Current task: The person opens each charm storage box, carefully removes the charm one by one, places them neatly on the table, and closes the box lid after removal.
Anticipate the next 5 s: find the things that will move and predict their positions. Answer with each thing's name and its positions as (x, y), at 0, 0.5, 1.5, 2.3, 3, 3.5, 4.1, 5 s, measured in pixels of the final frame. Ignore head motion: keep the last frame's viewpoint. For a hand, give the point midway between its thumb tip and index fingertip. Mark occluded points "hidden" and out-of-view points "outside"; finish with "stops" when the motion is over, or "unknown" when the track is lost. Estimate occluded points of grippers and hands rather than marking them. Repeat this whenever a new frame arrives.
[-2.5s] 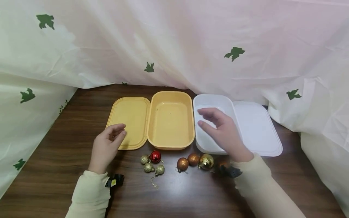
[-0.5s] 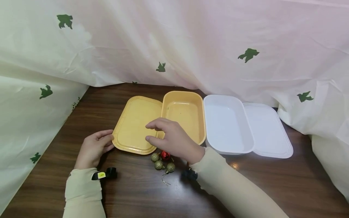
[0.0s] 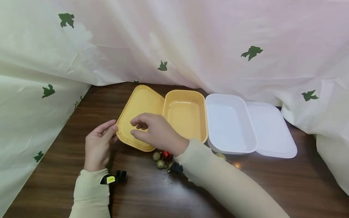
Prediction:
yellow plastic lid: (141, 117) (145, 112) (150, 110) (144, 103) (162, 105) (174, 108) (181, 112) (181, 114)
left hand: (117, 123) (121, 123) (128, 124) (142, 130) (145, 128) (150, 127) (159, 128) (158, 127)
right hand: (132, 129) (116, 124) (130, 119) (132, 115) (175, 110) (195, 115) (206, 120) (206, 123)

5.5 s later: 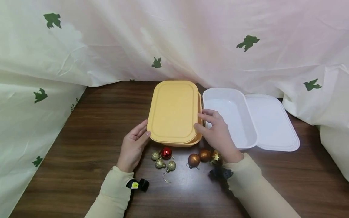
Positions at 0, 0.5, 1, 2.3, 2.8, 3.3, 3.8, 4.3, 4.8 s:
left hand: (150, 126) (154, 126) (156, 126) (148, 126) (171, 125) (220, 134) (261, 142) (278, 145) (275, 149)
right hand: (200, 120) (203, 121) (204, 124) (205, 119) (230, 121) (261, 121) (284, 122) (307, 132) (307, 135)

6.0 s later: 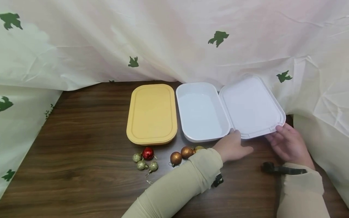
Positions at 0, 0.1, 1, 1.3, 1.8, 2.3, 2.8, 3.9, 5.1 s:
white plastic lid: (252, 108) (252, 107) (250, 92) (245, 85) (229, 92) (225, 98) (217, 99) (208, 106) (207, 109)
left hand: (251, 141) (251, 141) (250, 119) (243, 99) (226, 98) (213, 103) (199, 105) (192, 112) (188, 118)

